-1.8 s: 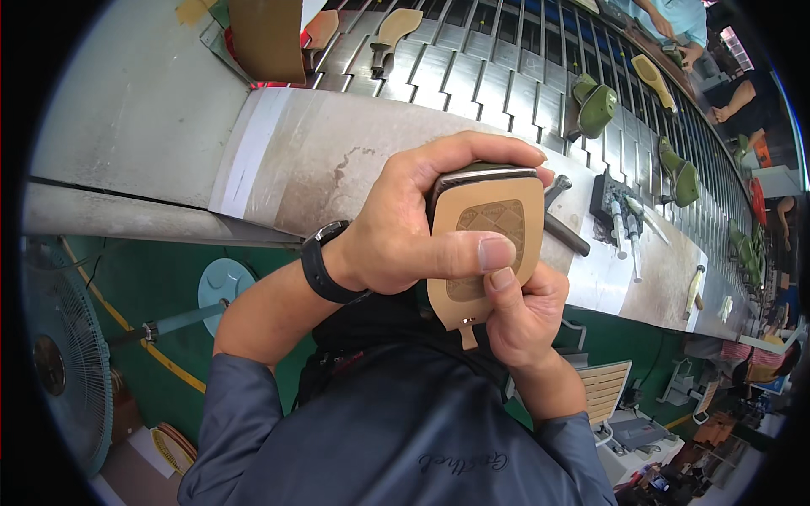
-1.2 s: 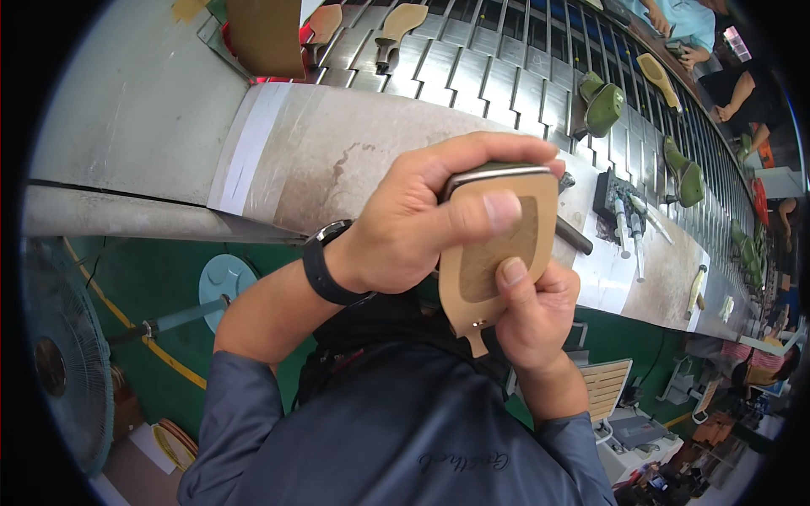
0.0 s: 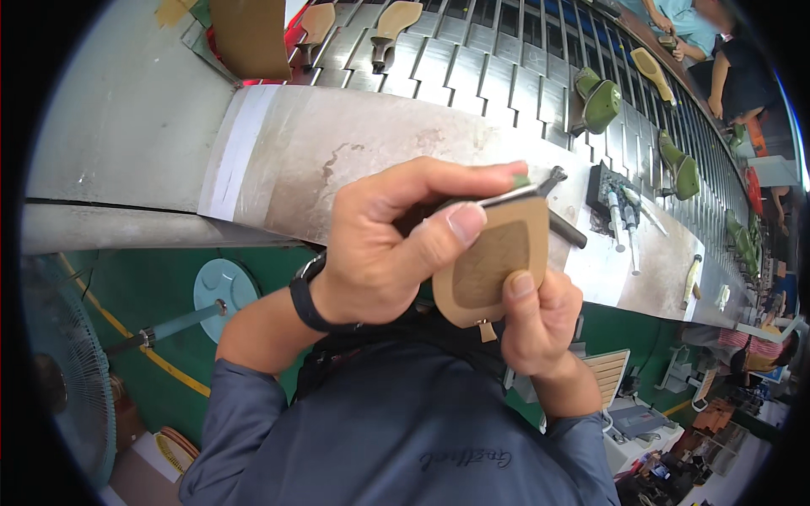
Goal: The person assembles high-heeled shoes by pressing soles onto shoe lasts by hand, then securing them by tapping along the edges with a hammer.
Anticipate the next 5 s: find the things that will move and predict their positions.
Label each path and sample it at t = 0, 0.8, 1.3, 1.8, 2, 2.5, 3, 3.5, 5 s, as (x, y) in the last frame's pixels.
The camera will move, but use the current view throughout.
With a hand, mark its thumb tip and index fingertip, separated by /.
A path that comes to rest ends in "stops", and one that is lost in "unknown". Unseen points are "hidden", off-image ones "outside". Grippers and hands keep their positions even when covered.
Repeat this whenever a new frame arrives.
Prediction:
green high-heeled shoe on last with tan sole: (494, 253) (422, 254) (512, 207) (419, 235) (418, 234) (420, 222) (419, 221) (438, 211) (433, 195)
left hand: (468, 209)/(499, 176) (448, 207)/(429, 159) (395, 113)/(442, 133) (401, 113)/(433, 154) (404, 109)/(447, 149) (400, 99)/(457, 152) (445, 105)/(461, 141) (477, 109)/(475, 120) (410, 76)/(436, 91)
right hand: (519, 264)/(489, 273) (414, 297)/(440, 304) (607, 177)/(579, 175) (451, 234)/(464, 180) (441, 213)/(435, 178) (454, 193)/(448, 176) (459, 170)/(452, 154) (451, 145)/(458, 152) (432, 156)/(445, 151)

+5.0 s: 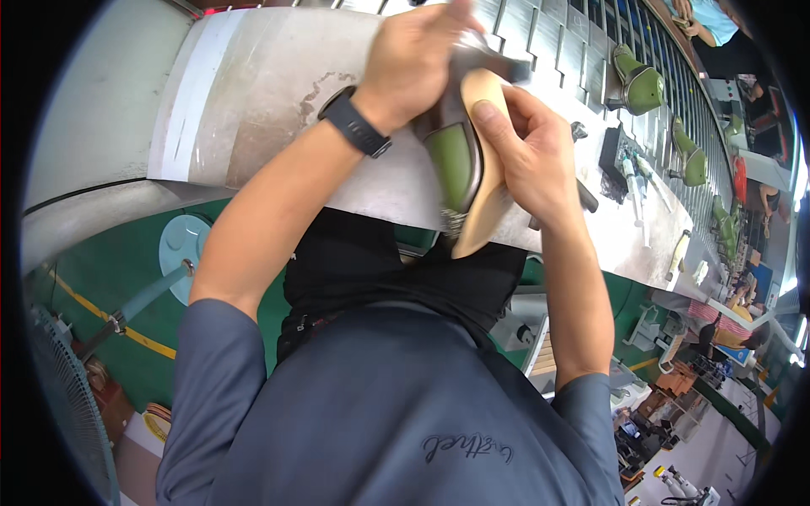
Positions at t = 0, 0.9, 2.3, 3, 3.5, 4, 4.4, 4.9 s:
green high-heeled shoe on last with tan sole: (466, 149) (451, 161) (507, 146) (510, 142) (513, 148) (514, 142) (485, 146) (494, 141)
black cobbler's hammer: (582, 187) (582, 187) (621, 214) (620, 152) (608, 182) (548, 222) (560, 230) (516, 247)
left hand: outside/(476, 25) (435, 181)/(450, 128) (499, 174)/(545, 101) (487, 189)/(533, 100) (495, 186)/(540, 100) (496, 189)/(541, 99) (472, 174)/(500, 102) (480, 154)/(490, 108)
right hand: (474, 103)/(479, 97) (460, 168)/(476, 120) (596, 193)/(599, 164) (585, 130)/(583, 115) (567, 170)/(572, 147) (512, 205)/(540, 182) (520, 204)/(546, 182) (478, 230)/(493, 200)

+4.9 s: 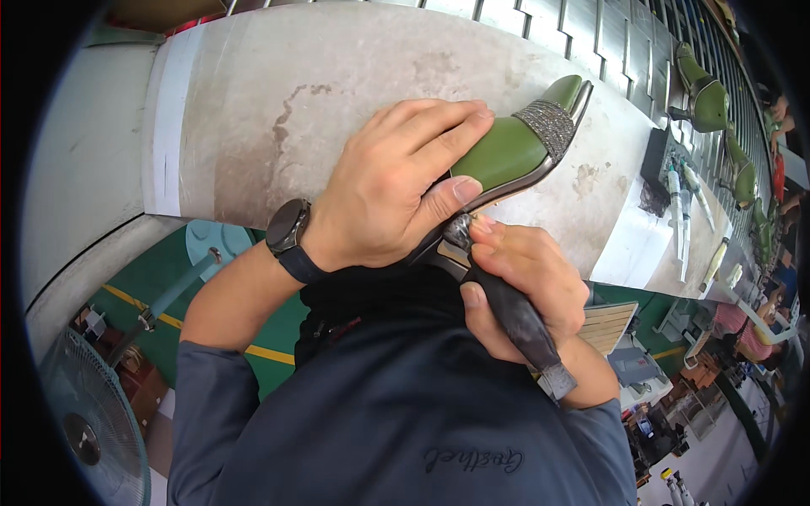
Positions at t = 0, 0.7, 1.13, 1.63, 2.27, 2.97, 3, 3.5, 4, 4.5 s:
green high-heeled shoe on last with tan sole: (491, 158) (514, 155) (519, 132) (611, 229) (448, 279) (408, 154) (407, 153) (413, 149) (404, 152) (413, 153)
black cobbler's hammer: (506, 304) (640, 224) (632, 142) (678, 468) (647, 481) (531, 279) (533, 280) (523, 287) (514, 323) (480, 388)
left hand: (470, 177)/(487, 111) (521, 174)/(535, 79) (536, 158)/(550, 58) (613, 250)/(719, 137) (531, 335)/(574, 335) (455, 251)/(430, 204) (454, 250)/(430, 204) (433, 236)/(443, 220) (435, 233)/(439, 209) (461, 253)/(435, 200)
right hand: (468, 271)/(483, 243) (592, 186)/(596, 157) (616, 95)/(606, 89) (653, 420)/(711, 380) (583, 464)/(617, 411) (499, 264)/(499, 232) (498, 270)/(499, 236) (501, 292)/(505, 256) (474, 304)/(482, 276) (439, 366)/(436, 347)

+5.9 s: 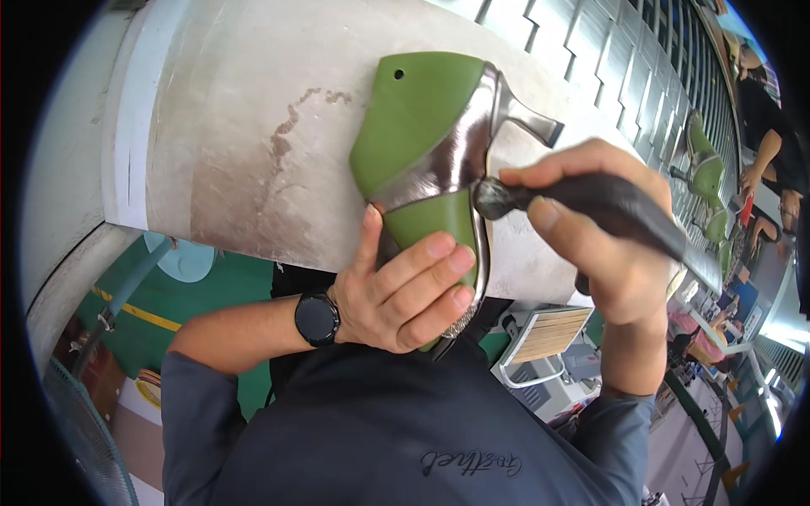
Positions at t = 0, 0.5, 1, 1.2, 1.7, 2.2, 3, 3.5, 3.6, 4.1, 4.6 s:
green high-heeled shoe on last with tan sole: (433, 187) (423, 190) (431, 190) (424, 194) (449, 207) (459, 215) (490, 236) (657, 270) (695, 200) (669, 80) (670, 89)
black cobbler's hammer: (597, 209) (600, 179) (586, 223) (599, 172) (620, 236) (603, 219) (612, 300) (645, 286) stops
left hand: (452, 296)/(465, 293) (448, 287)/(456, 278) (450, 283)/(458, 276) (445, 281)/(458, 275) (415, 203)/(484, 110) (417, 198)/(508, 114) (497, 222)/(528, 216) (726, 172)/(685, 180) (667, 278)/(646, 192) (538, 114)/(531, 77) (617, 96)/(621, 81)
right hand: (544, 210)/(532, 177) (530, 182)/(518, 162) (533, 195)/(530, 168) (536, 149)/(529, 132) (610, 206)/(589, 171) (557, 165)/(546, 149) (575, 272)/(576, 250) (560, 288)/(659, 307) (623, 264)/(697, 233) (658, 91)/(673, 95) (624, 86)/(615, 69)

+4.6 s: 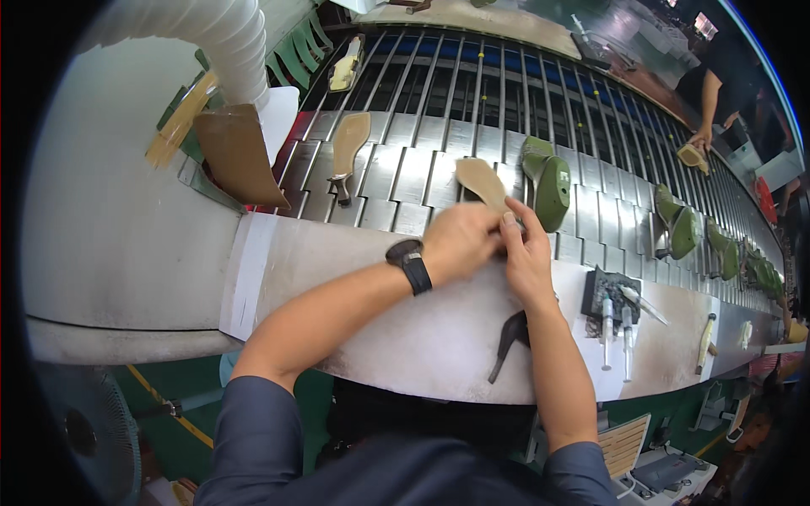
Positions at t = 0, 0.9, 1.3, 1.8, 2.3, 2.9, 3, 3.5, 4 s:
tan sole with heel: (487, 192) (497, 188) (498, 239) (527, 287) (473, 298) (470, 387) (472, 421) (411, 443) (369, 453)
green shoe last with metallic upper: (344, 66) (347, 66) (352, 150) (347, 346) (254, 396) (308, 372) (312, 375) (343, 471) (316, 444)
left hand: (498, 229)/(502, 215) (350, 88)/(320, 73) (342, 200)/(298, 159) (317, 365)/(302, 339) (298, 316)/(278, 258) (300, 274)/(316, 218) (304, 275)/(323, 217) (384, 366)/(440, 319) (377, 470)/(429, 339)
right hand: (503, 217)/(504, 206) (496, 246)/(504, 221) (489, 252)/(492, 236) (498, 327)/(503, 290) (474, 302)/(475, 327) (507, 428)/(506, 413) (499, 428)/(487, 413) (432, 433)/(421, 427) (418, 434)/(402, 423)

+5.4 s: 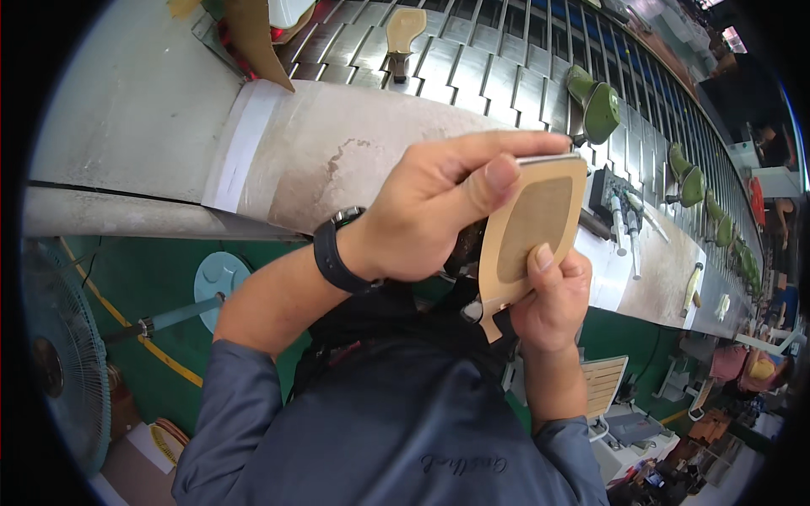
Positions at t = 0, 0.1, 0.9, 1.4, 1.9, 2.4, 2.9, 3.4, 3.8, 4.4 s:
tan sole with heel: (528, 234) (534, 225) (478, 269) (434, 278) (450, 266) (491, 211) (462, 250) (453, 241) (451, 239) (473, 235)
green shoe last with metallic upper: (478, 228) (479, 225) (460, 217) (442, 232) (460, 233) (471, 226) (438, 234) (429, 227) (429, 225) (445, 215)
left hand: (518, 169)/(553, 139) (522, 136)/(557, 124) (464, 225)/(465, 203) (441, 214)/(425, 206) (472, 202)/(454, 195) (376, 146)/(424, 159) (454, 108)/(478, 150) (437, 98)/(485, 153) (454, 107)/(486, 152) (509, 121)/(495, 129)
right hand: (541, 244)/(508, 226) (551, 226)/(518, 210) (483, 284)/(471, 285) (432, 292)/(454, 310) (459, 287)/(499, 287) (579, 242)/(555, 219) (468, 203)/(470, 148) (494, 194)/(480, 171) (489, 191)/(477, 167) (473, 158)/(479, 163)

